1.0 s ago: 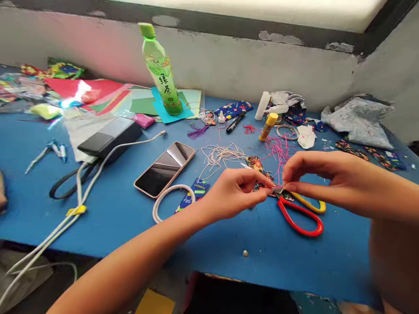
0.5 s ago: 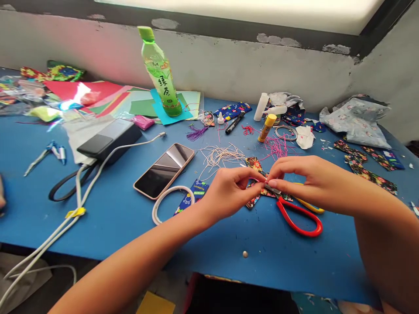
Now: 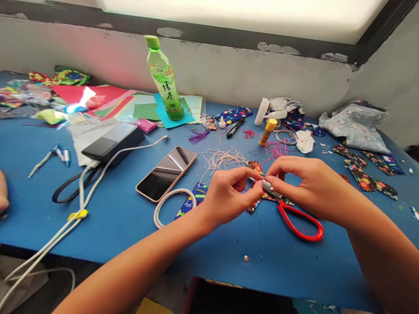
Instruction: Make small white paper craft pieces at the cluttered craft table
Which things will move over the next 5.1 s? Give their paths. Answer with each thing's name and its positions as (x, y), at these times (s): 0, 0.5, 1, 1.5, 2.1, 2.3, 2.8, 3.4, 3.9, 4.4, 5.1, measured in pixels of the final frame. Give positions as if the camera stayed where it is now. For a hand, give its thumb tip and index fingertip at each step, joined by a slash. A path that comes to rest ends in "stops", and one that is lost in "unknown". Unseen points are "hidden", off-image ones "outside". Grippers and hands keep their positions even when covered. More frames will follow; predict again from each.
thin pink string: (264, 180) (264, 180) (264, 182) (266, 180) (266, 181) (265, 182) (268, 177) (271, 173) (271, 172) (260, 174) (279, 156)
left hand: (263, 183)/(263, 183) (264, 183)/(265, 185) (263, 185)/(264, 190) (262, 181)/(264, 182) (265, 183)/(266, 186) (262, 185)/(264, 189) (261, 175)/(262, 179) (262, 170)/(253, 177) (267, 180)/(262, 175) (268, 182)/(267, 183) (258, 171)/(249, 176)
right hand: (266, 178)/(267, 185) (267, 181)/(269, 186) (268, 183)/(269, 191) (273, 181)/(272, 187) (268, 182)/(269, 188) (267, 184)/(268, 190) (277, 180)/(278, 187) (281, 175)/(283, 182) (282, 172)/(283, 179) (261, 172)/(255, 178) (311, 138)/(305, 141)

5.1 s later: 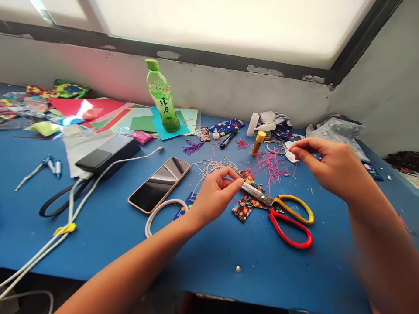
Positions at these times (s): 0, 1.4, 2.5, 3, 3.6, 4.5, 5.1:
thin pink string: (265, 166) (255, 175) (245, 182) (252, 183) (262, 168) (267, 166) (250, 176)
left hand: (246, 180)/(238, 185) (250, 184)/(243, 189) (247, 187)/(252, 178) (254, 190)/(255, 190) (252, 177)/(251, 184) (252, 183)/(260, 177) (256, 186)/(256, 176)
right hand: (292, 150)/(288, 152) (262, 169)/(259, 174) (250, 186)/(246, 183) (256, 182)/(254, 187) (284, 156)/(274, 162) (281, 147)/(280, 154) (250, 180)/(250, 185)

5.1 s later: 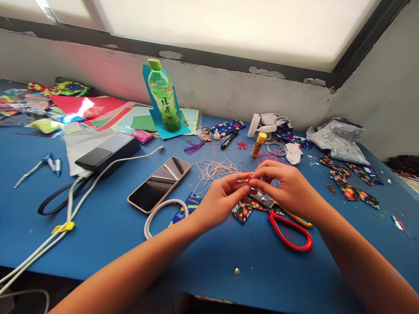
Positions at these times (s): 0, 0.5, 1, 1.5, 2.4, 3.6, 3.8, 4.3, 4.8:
thin pink string: (250, 178) (247, 183) (254, 172) (263, 170) (267, 149) (271, 166) (262, 175) (261, 182) (252, 181)
left hand: (257, 188)/(256, 177) (248, 176)/(248, 166) (248, 176)/(249, 171) (248, 181)/(253, 177) (219, 153)/(221, 148) (249, 179)/(253, 176) (249, 179)/(252, 175) (251, 180)/(254, 175) (241, 177)/(246, 174)
right hand: (250, 182)/(250, 187) (241, 196)/(251, 199) (259, 173)/(270, 186) (278, 161)/(280, 173) (317, 144)/(324, 157) (297, 144)/(291, 147) (269, 185)/(266, 174) (265, 186)/(260, 185) (263, 193)/(259, 194)

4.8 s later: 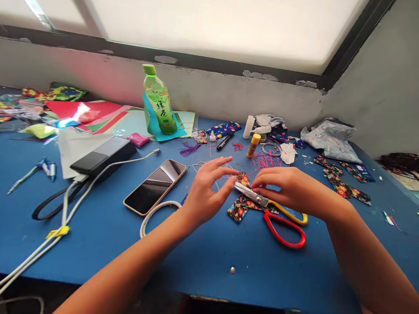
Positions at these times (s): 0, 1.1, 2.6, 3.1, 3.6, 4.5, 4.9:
scissors with red and yellow handles: (276, 212) (276, 212) (276, 212) (276, 212) (276, 212) (248, 226) (248, 232)
thin pink string: (245, 181) (258, 175) hidden hidden hidden hidden hidden
left hand: (234, 177)/(239, 174) (244, 195)/(240, 200) (279, 169)/(277, 162) (263, 169)/(263, 170) (253, 169)/(251, 163) (250, 176)/(247, 170) (250, 177)/(244, 174)
right hand: (256, 192)/(253, 193) (270, 171)/(271, 174) unknown

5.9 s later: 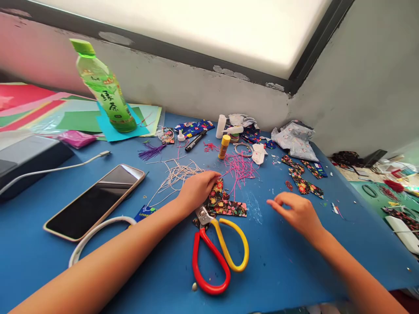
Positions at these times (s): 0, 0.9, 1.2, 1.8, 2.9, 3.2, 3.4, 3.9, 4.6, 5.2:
right hand: (270, 200)/(272, 206) (262, 182)/(263, 176) (270, 180)/(270, 179) (257, 189)/(259, 190) (257, 193)/(255, 192) (254, 188)/(252, 186) (252, 185)/(251, 185) (246, 186)/(246, 184) (256, 195)/(254, 197) (259, 204)/(258, 206)

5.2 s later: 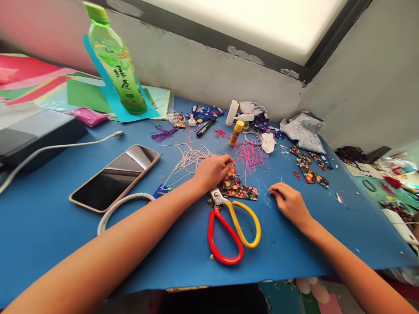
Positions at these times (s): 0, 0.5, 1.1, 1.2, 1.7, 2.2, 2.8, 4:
right hand: (270, 190)/(269, 192) (272, 197)/(270, 199) (263, 181)/(263, 178) (258, 177)/(258, 173) (256, 178)/(256, 176) (260, 184)/(261, 183) (266, 192)/(266, 191) (278, 194)/(273, 197)

